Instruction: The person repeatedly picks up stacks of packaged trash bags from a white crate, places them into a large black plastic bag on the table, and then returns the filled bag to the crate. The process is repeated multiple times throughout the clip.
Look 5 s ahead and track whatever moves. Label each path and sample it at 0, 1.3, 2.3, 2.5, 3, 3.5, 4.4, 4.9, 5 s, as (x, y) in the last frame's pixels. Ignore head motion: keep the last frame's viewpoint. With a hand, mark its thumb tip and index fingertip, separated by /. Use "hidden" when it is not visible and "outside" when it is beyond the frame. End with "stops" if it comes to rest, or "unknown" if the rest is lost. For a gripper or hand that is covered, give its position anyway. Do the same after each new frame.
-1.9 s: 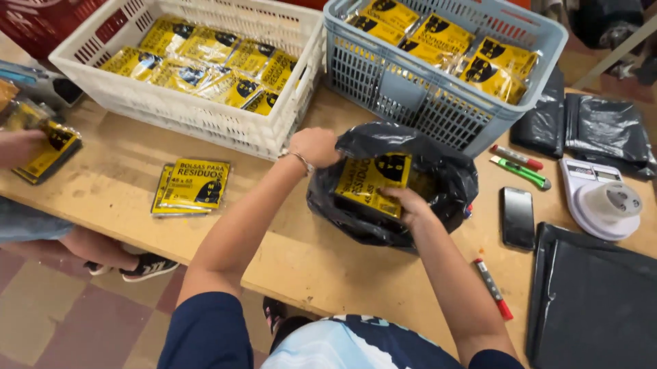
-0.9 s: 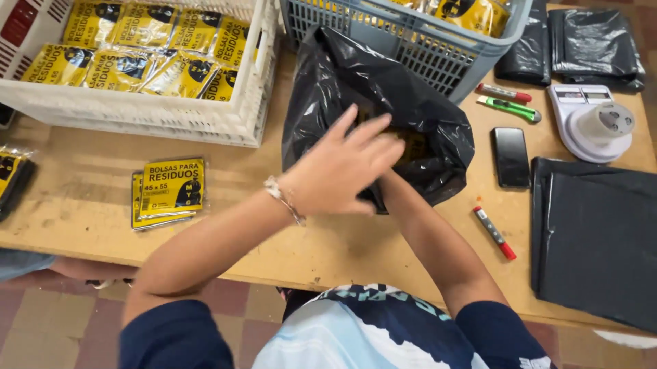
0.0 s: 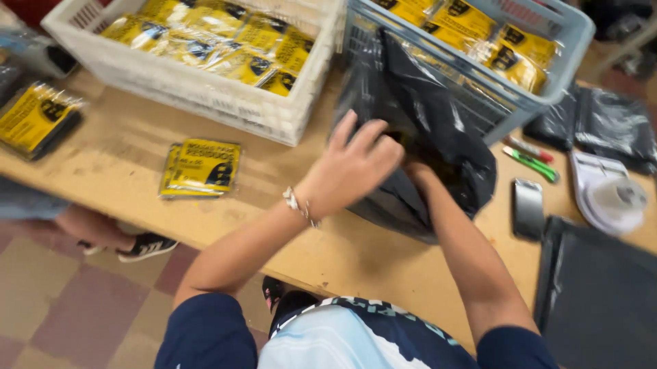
large black plastic bag: (416, 138) (389, 153) stops
thin stack of yellow trash bag packets: (201, 168) (199, 176) (213, 178) (212, 182) (214, 183) (214, 179) (209, 178) stops
thick stack of yellow trash bag packets: (187, 49) (187, 49) (187, 49) (189, 62) (192, 63) (189, 55) outside (263, 211) (264, 215)
left hand: (395, 158)/(389, 156) (174, 179)/(165, 184) (185, 186)/(181, 187) (184, 188)/(180, 190) (186, 188)/(183, 190) (184, 184)/(181, 185) (173, 182)/(172, 186) (228, 211)/(223, 200) (232, 210)/(223, 197)
right hand: (403, 155)/(420, 164) (212, 194)/(211, 193) (218, 36)/(222, 40) (187, 28)/(192, 29) (170, 47)/(193, 38) (170, 43)/(185, 31) outside (256, 208)/(275, 199) (261, 208)/(283, 201)

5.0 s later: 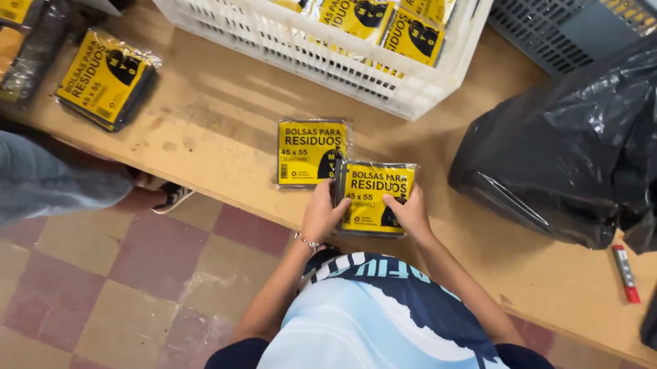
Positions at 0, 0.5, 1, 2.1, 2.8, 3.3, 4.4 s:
thick stack of yellow trash bag packets: (376, 198) (378, 200) (390, 217) (384, 205) (385, 212) (377, 217) (383, 210)
left hand: (351, 198)/(334, 179) (354, 199)/(343, 194) (367, 224)/(365, 206) (376, 210)/(369, 200) (372, 208)/(357, 189) (359, 210)/(344, 200) (361, 207)/(350, 190)
right hand: (381, 196)/(400, 185) (397, 212)/(415, 194) (419, 220)/(422, 214) (412, 207)/(419, 198) (407, 208)/(414, 209) (393, 217)/(409, 206) (400, 215)/(410, 205)

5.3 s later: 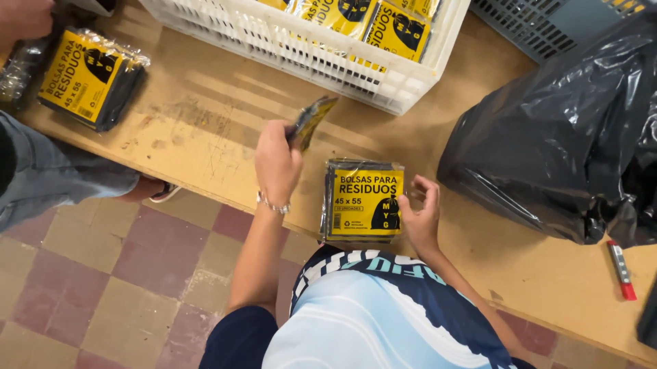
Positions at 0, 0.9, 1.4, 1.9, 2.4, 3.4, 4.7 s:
thin stack of yellow trash bag packets: (311, 121) (364, 210) (348, 170) (338, 155) (342, 157) (412, 226) (408, 238)
thick stack of yellow trash bag packets: (364, 201) (361, 212) (344, 171) (334, 156) (339, 157) (340, 156) (354, 173)
left hand: (296, 136)/(290, 133) (360, 209)/(343, 186) (333, 170)/(321, 148) (314, 144)/(305, 145) (319, 155)/(308, 147) (382, 215)/(374, 208) (356, 201)/(340, 199)
right hand: (400, 198)/(417, 178) (357, 211)/(371, 210) (355, 175)/(358, 171) (342, 158)/(351, 162) (347, 159)/(380, 150) (436, 229)/(441, 220) (397, 192)/(413, 173)

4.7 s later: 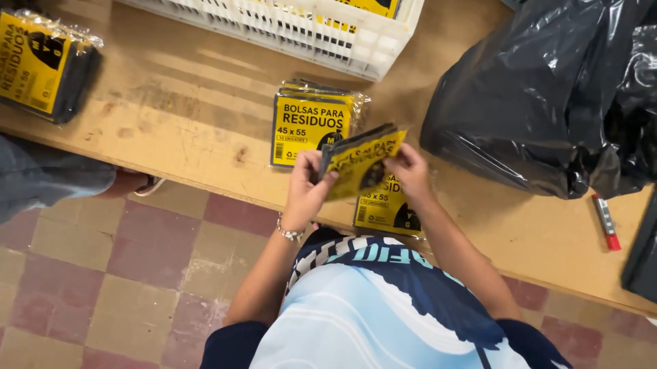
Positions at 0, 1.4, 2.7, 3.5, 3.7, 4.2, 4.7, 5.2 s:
thick stack of yellow trash bag packets: (334, 144) (319, 130) (319, 123) (373, 150) (400, 198) (391, 203) (394, 196) (394, 196)
left hand: (337, 172)/(319, 171) (290, 125)/(284, 116) (297, 119)/(281, 113) (340, 159)/(337, 151) (373, 194)/(363, 185) (307, 123)/(284, 118) (286, 141)/(276, 150) (274, 145)/(262, 141)
right hand: (380, 160)/(395, 139) (341, 157)/(339, 131) (395, 190)/(403, 184) (399, 168)/(416, 143) (423, 192)/(426, 183) (414, 195)/(436, 182) outside outside

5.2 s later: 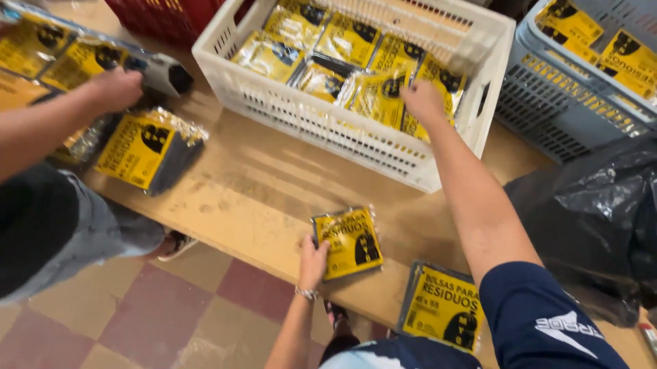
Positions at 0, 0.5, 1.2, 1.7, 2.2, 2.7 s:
yellow trash bag packet: (378, 97) (353, 223) (347, 268) outside (454, 325) (444, 303)
left hand: (337, 242)/(322, 235) (316, 241)/(322, 240) (345, 300)/(327, 279) outside (441, 321)/(428, 314) (430, 294)/(420, 276)
right hand: (403, 93)/(408, 102) (382, 221)/(388, 221) (393, 297)/(393, 313) outside outside (477, 326)/(490, 313)

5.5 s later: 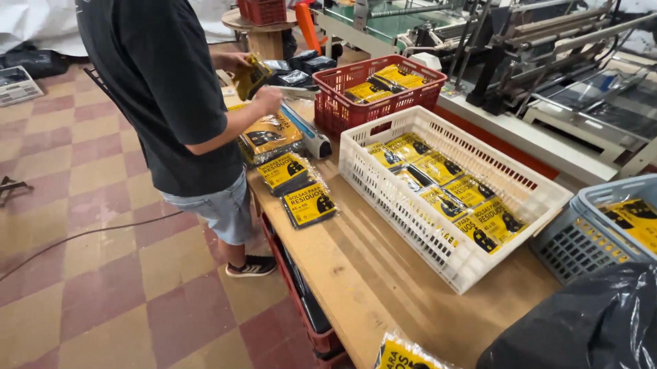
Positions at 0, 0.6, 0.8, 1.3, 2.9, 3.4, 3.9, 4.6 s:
large black plastic bag: (580, 328) (580, 328) (580, 328) (580, 328) (580, 328) (580, 328) outside outside

